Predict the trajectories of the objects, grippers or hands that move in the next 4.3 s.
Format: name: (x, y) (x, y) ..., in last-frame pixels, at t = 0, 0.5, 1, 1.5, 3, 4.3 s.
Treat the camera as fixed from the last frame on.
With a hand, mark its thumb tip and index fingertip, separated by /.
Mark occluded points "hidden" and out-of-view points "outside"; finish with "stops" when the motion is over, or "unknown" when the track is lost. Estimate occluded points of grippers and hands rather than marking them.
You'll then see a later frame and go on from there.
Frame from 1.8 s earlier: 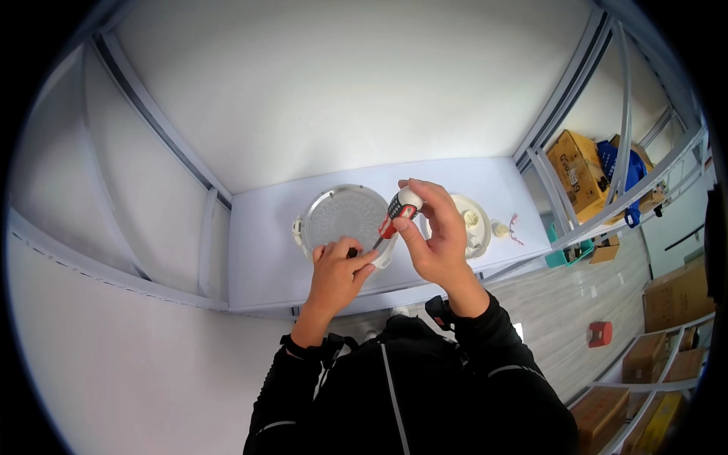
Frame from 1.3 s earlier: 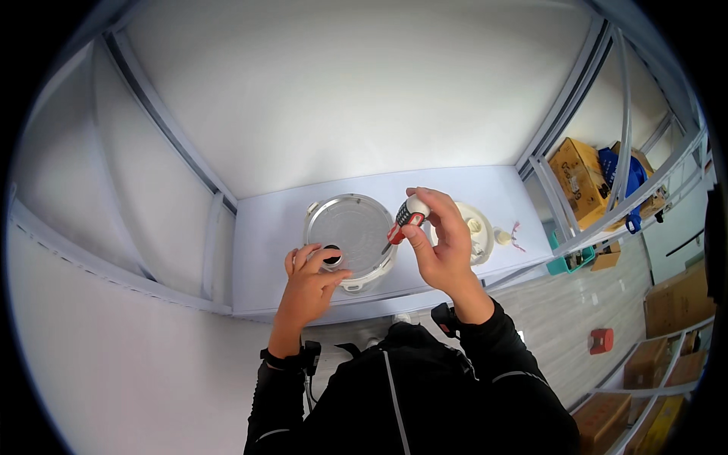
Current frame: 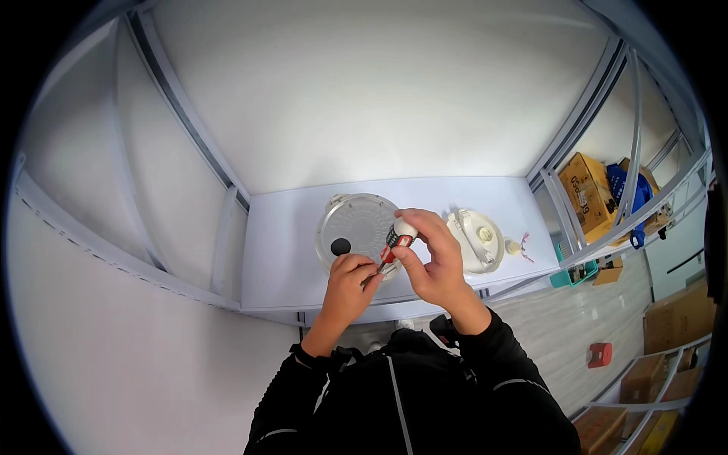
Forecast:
right hand: (393, 251)/(400, 216) (393, 252)/(399, 217) (385, 261)/(381, 233) (381, 256)/(379, 225) (388, 250)/(380, 222) (394, 241)/(387, 214)

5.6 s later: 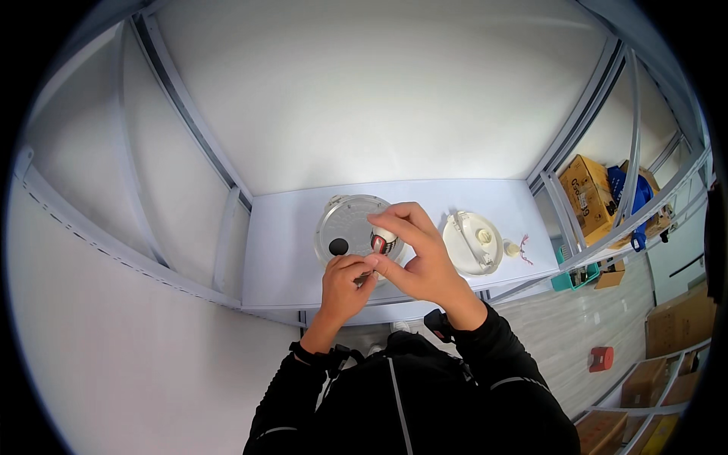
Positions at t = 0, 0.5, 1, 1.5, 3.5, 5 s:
red, white and black patterned screwdriver: (381, 242) (381, 247) (380, 249) (378, 244) (431, 224) (412, 228)
left hand: (374, 275)/(371, 270) (373, 274)/(370, 268) (373, 276)/(369, 268) (377, 273)/(371, 268) (395, 264)/(395, 253) (351, 282)/(351, 269)
right hand: (381, 249)/(373, 219) (370, 263)/(370, 215) (373, 259)/(370, 216) (379, 257)/(372, 220) (431, 231)/(445, 198) (411, 235)/(431, 201)

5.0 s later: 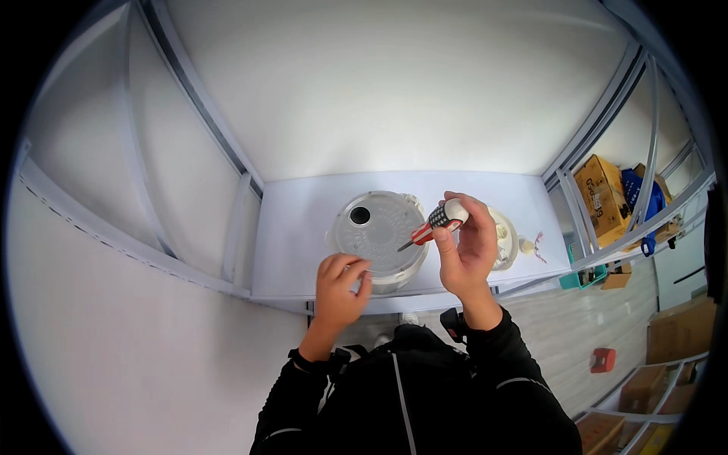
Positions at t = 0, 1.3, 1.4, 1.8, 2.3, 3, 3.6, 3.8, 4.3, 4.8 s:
red, white and black patterned screwdriver: (436, 223) (442, 237) (439, 238) (439, 236) (426, 235) (421, 231) (425, 233) (423, 238) stops
left hand: (367, 275)/(367, 262) (406, 268)/(405, 260) stops
right hand: (434, 230)/(457, 196) (435, 250)/(457, 214) (433, 251)/(455, 216) (431, 250)/(453, 215) (414, 254)/(428, 214) (420, 236)/(415, 205) (423, 236)/(420, 201) (416, 238)/(417, 205) (412, 241)/(411, 210) (413, 243)/(414, 216)

